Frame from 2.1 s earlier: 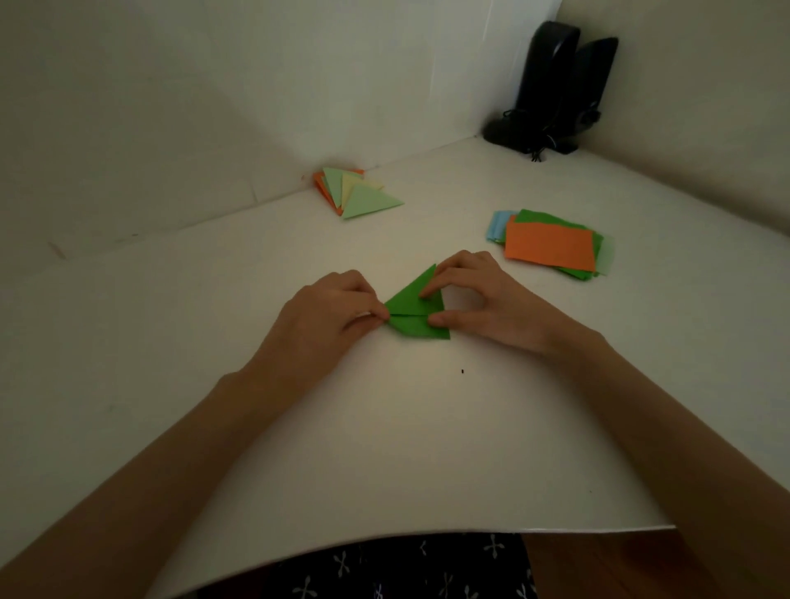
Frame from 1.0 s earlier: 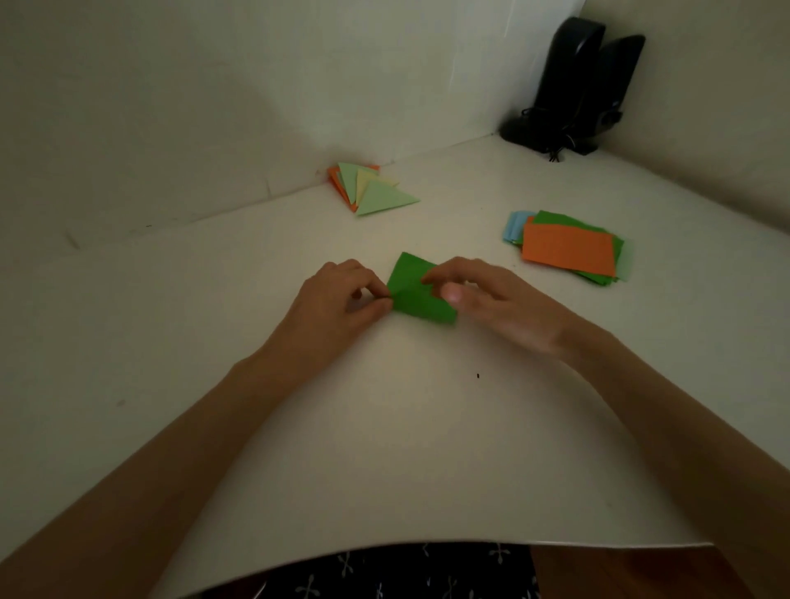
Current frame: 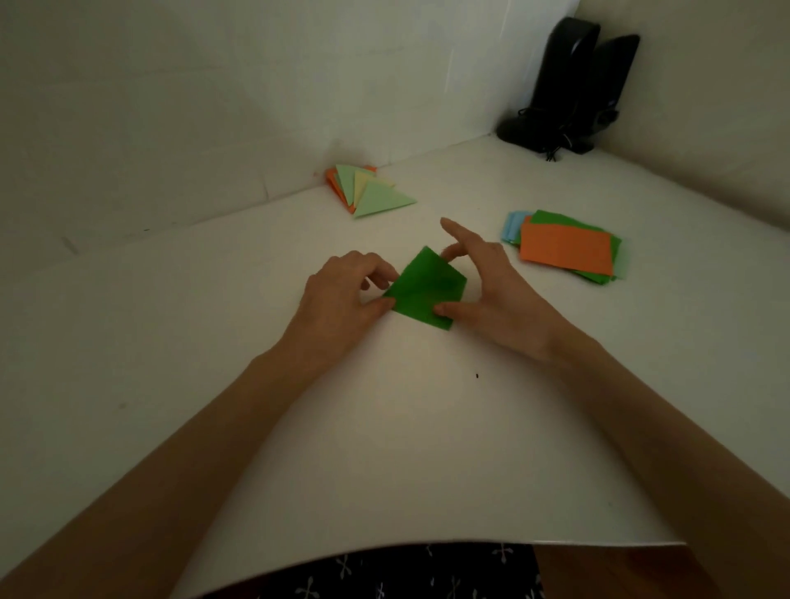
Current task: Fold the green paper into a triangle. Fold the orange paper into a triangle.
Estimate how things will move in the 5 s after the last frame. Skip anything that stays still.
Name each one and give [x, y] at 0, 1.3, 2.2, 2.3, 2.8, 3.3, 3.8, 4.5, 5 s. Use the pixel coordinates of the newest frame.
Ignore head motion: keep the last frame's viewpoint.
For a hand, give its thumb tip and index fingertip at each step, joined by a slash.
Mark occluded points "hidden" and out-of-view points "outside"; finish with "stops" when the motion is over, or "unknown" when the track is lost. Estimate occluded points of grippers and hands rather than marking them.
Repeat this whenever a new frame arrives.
green folded paper: [428, 288] [437, 320] [446, 317] [448, 315] [443, 317] [440, 316] [414, 248] [389, 212] [389, 212]
orange paper sheet: [567, 247] [567, 247] [567, 247] [567, 247] [567, 247] [567, 247] [562, 246] [452, 229] [403, 257]
left hand: [391, 295]/[397, 277] [415, 322]/[417, 323] [418, 339]/[408, 335] [421, 329]/[409, 326] [419, 343]/[400, 343] [431, 362]/[411, 342] [449, 297]/[404, 278] [417, 222]/[441, 257] [384, 262]/[392, 232]
right hand: [434, 306]/[441, 220] [429, 287]/[439, 273] [491, 308]/[503, 274] [484, 307]/[479, 279] [456, 297]/[460, 269] [445, 312]/[457, 283] [552, 267]/[574, 235] [481, 235]/[481, 243] [406, 282]/[410, 278]

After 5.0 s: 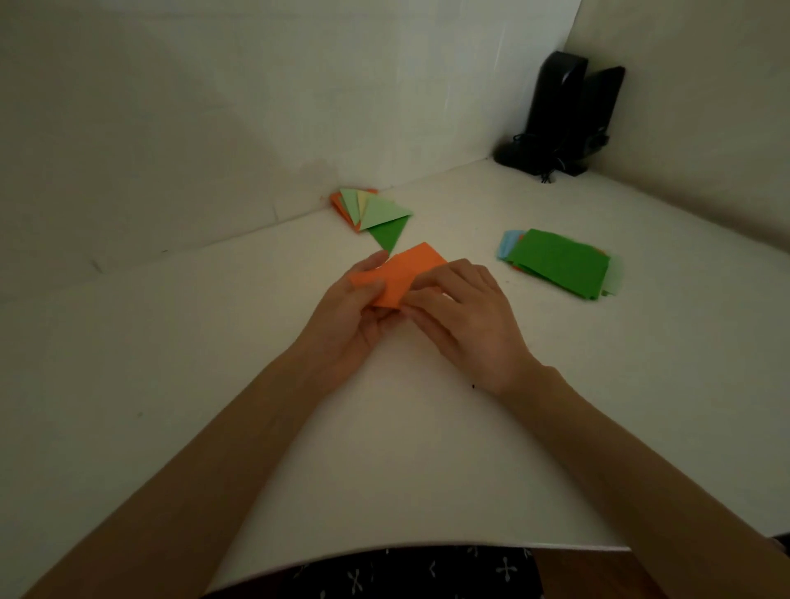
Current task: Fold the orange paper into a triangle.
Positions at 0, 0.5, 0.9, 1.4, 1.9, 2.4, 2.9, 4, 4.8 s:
orange paper sheet: [401, 274] [401, 280] [425, 280] [431, 262] [431, 261] [436, 258] [442, 264] [447, 252] [456, 248]
left hand: [384, 279]/[391, 251] [397, 287]/[395, 261] [403, 292]/[401, 260] [394, 277]/[396, 267] [383, 278]/[396, 252] [388, 281]/[403, 259] [384, 286]/[407, 261] [417, 294]/[423, 253] [422, 292]/[424, 255]
right hand: [403, 297]/[408, 294] [416, 294]/[417, 288] [442, 282]/[450, 281] [460, 265]/[485, 222] [418, 312]/[414, 286] [437, 311]/[415, 282] [420, 300]/[413, 278] [440, 266]/[447, 280] [446, 264]/[469, 268]

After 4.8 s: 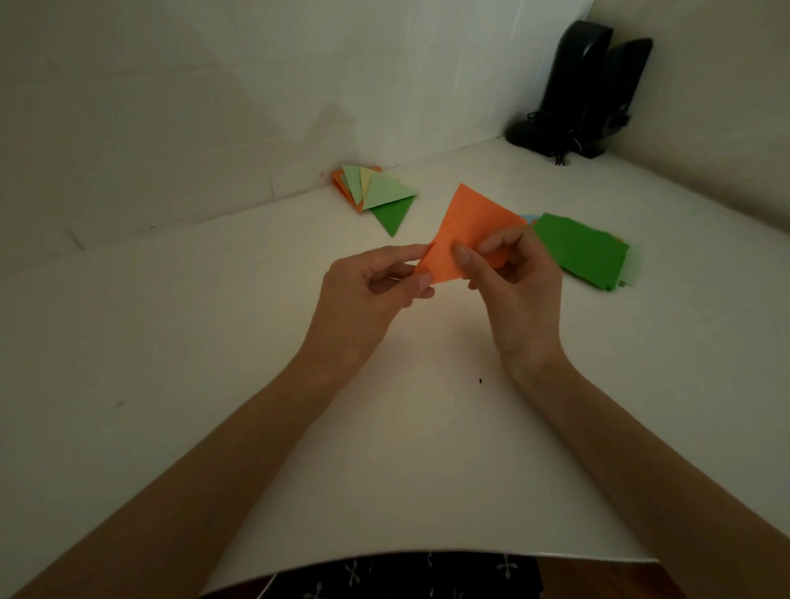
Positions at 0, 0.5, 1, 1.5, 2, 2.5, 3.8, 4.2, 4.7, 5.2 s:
orange paper sheet: [469, 230] [466, 234] [466, 238] [451, 233] [476, 224] [467, 243] [450, 286] [436, 290] [428, 295] [423, 289]
left hand: [429, 278]/[432, 238] [434, 271]/[432, 254] [428, 272]/[422, 218] [413, 260]/[402, 206] [429, 274]/[425, 235] [421, 281]/[426, 279] [418, 324]/[411, 330] [421, 304]/[418, 311] [385, 316]/[420, 312] [404, 324]/[418, 334]
right hand: [457, 248]/[481, 252] [453, 252]/[482, 254] [455, 252]/[487, 256] [441, 261]/[436, 248] [459, 250]/[456, 245] [453, 261]/[455, 269] [464, 296]/[454, 273] [424, 317]/[431, 297] [450, 315]/[438, 311] [440, 292]/[441, 295]

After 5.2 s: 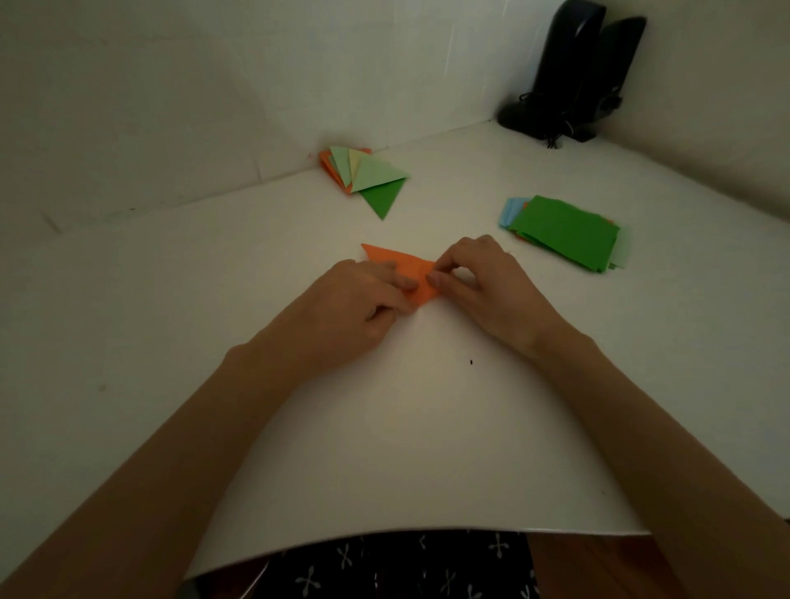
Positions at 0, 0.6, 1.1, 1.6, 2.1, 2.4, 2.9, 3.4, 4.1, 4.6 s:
left hand: [394, 306]/[409, 317] [389, 303]/[408, 307] [384, 307]/[420, 302] [388, 302]/[413, 304] [395, 307]/[419, 296] [396, 309]/[421, 303] [396, 310]/[423, 301] [393, 313]/[418, 310] [406, 318]/[421, 299] [405, 316]/[415, 303]
right hand: [431, 275]/[432, 278] [414, 268]/[421, 268] [416, 264]/[432, 257] [425, 275]/[443, 248] [429, 276]/[435, 275] [433, 279]/[440, 283] [433, 278]/[435, 285] [428, 270]/[442, 282] [417, 277]/[448, 282] [431, 266]/[442, 281]

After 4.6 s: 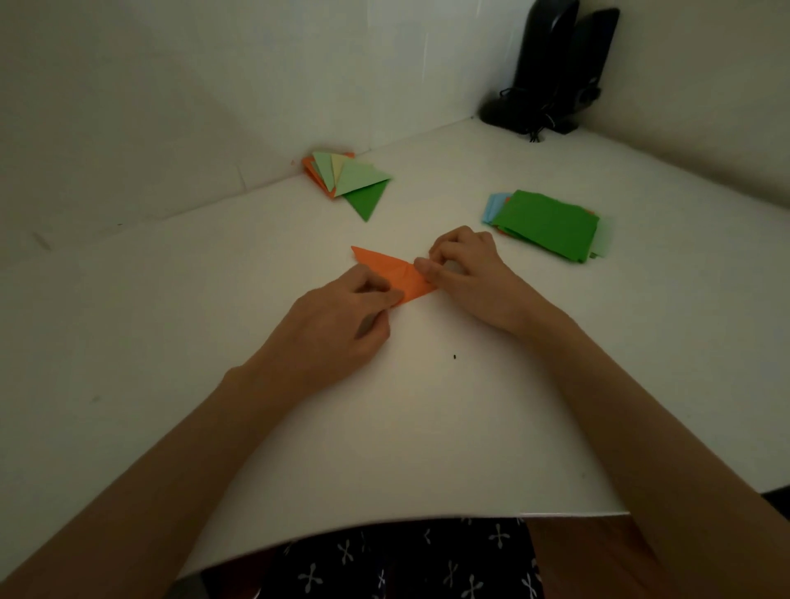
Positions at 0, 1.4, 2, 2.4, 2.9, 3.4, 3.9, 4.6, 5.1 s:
orange paper sheet: [399, 274] [394, 276] [388, 276] [388, 278] [386, 282] [397, 295] [405, 285] [417, 280] [403, 237]
left hand: [389, 315]/[400, 303] [386, 293]/[384, 295] [372, 303]/[363, 304] [359, 286]/[354, 289] [356, 290]/[360, 281] [362, 291]/[365, 287] [378, 299]/[376, 287] [396, 302]/[397, 279] [374, 275]/[375, 257]
right hand: [414, 265]/[427, 279] [402, 304]/[389, 287] [382, 293]/[389, 286] [381, 277]/[403, 294] [392, 270]/[414, 267] [399, 259]/[413, 248] [400, 257]/[411, 259] [420, 236]/[431, 238] [420, 254]/[410, 182]

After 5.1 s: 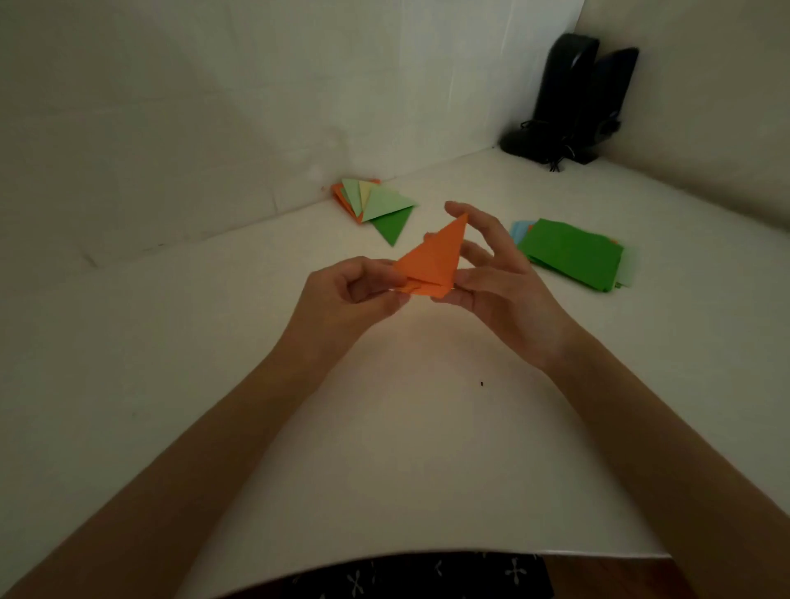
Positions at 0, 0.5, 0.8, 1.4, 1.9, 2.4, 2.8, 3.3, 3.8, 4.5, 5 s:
orange paper sheet: [433, 264] [414, 287] [395, 279] [426, 269] [421, 276] [421, 276] [412, 273] [423, 288] [437, 299] [442, 310] [434, 311]
left hand: [403, 299]/[406, 283] [392, 288]/[387, 270] [360, 263]/[361, 266] [391, 271]/[397, 271] [404, 291]/[401, 277] [406, 295]/[404, 277] [394, 288]/[409, 284] [411, 297]/[420, 293] [397, 299]/[404, 293] [421, 346]/[418, 323] [392, 347]/[383, 335]
right hand: [450, 281]/[441, 212] [458, 282]/[446, 224] [435, 308]/[424, 238] [429, 267]/[424, 270] [441, 265]/[430, 271] [438, 268]/[430, 269] [421, 285]/[417, 280] [427, 274]/[427, 280] [448, 278]/[449, 289] [472, 304]/[479, 283] [489, 356]/[441, 328]

